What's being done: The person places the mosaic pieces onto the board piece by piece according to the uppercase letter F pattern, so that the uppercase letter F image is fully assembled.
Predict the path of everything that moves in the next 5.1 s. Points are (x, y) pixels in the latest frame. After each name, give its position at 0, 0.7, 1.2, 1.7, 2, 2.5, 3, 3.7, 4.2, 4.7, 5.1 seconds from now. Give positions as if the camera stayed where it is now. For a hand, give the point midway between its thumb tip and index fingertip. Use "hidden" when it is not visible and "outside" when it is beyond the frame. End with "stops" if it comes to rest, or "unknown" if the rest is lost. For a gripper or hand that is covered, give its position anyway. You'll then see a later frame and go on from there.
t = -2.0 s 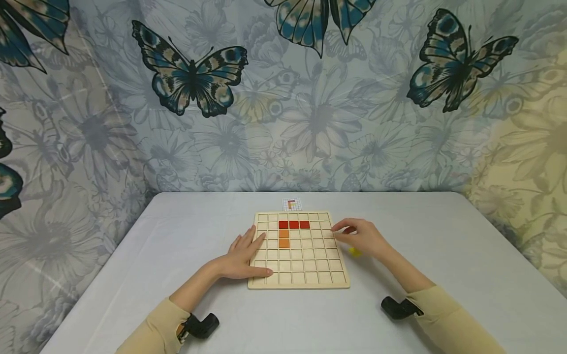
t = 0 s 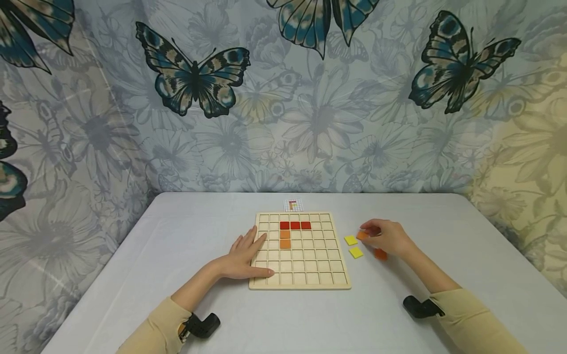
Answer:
orange square mosaic tile: (362, 236) (341, 240) (329, 244) (313, 248) (305, 251) (290, 254) (285, 255) stops
right hand: (369, 235) (349, 239) (336, 244) (320, 250) (312, 252) (296, 256) (293, 256) (307, 253) (336, 251) (357, 251) (374, 250)

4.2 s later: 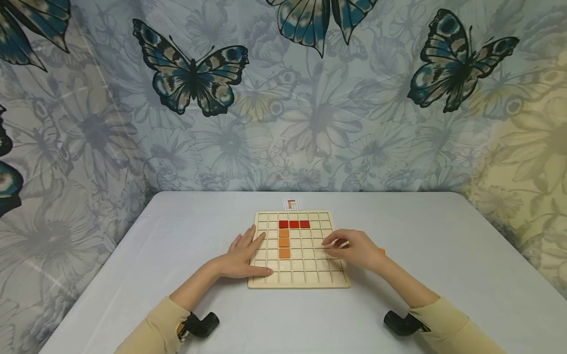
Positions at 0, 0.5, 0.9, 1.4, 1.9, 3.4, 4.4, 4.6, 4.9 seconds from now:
orange square mosaic tile: (383, 251) (383, 251) (383, 251) (379, 252) (379, 253) (334, 253) (303, 263) (298, 264) (291, 265)
right hand: (335, 250) (356, 250) (373, 249) (385, 253) (386, 253) (341, 255) (310, 265) (303, 266) (296, 267)

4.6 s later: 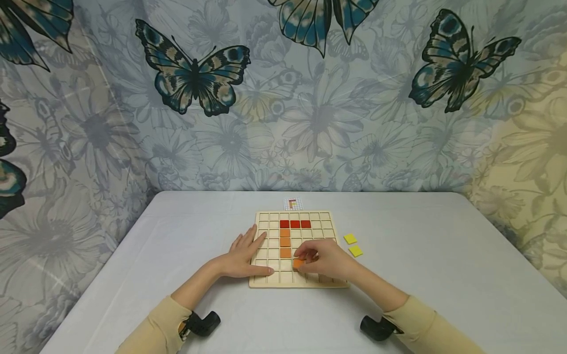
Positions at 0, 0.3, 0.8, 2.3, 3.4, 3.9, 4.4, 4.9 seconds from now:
orange square mosaic tile: (299, 264) (292, 265) (286, 265) stops
yellow square mosaic tile: (350, 239) (350, 239) (350, 239) hidden (349, 238) (348, 238) (340, 236) (326, 241)
right hand: (304, 265) (297, 267) (294, 267) (327, 243) (355, 238) (356, 238) (348, 237) (336, 240)

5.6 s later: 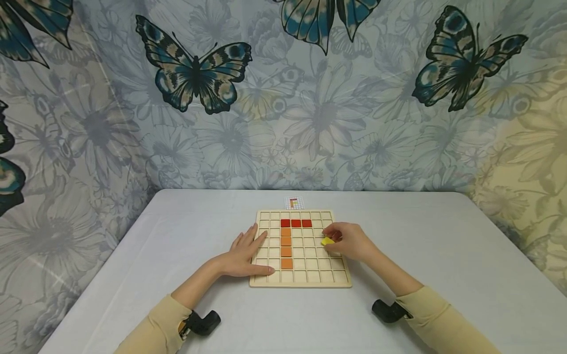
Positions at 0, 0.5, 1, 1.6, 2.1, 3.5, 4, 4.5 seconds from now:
yellow square mosaic tile: (327, 241) (318, 241) (306, 242) (298, 241) stops
right hand: (332, 243) (323, 242) (312, 243) (303, 242) (307, 241) (362, 251) stops

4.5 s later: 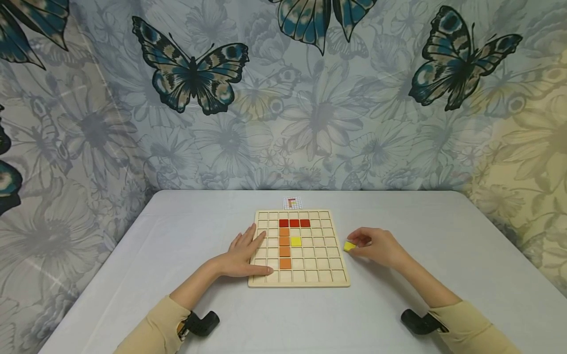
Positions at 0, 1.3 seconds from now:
yellow square mosaic tile: (349, 247) (313, 242)
right hand: (358, 247) (323, 244)

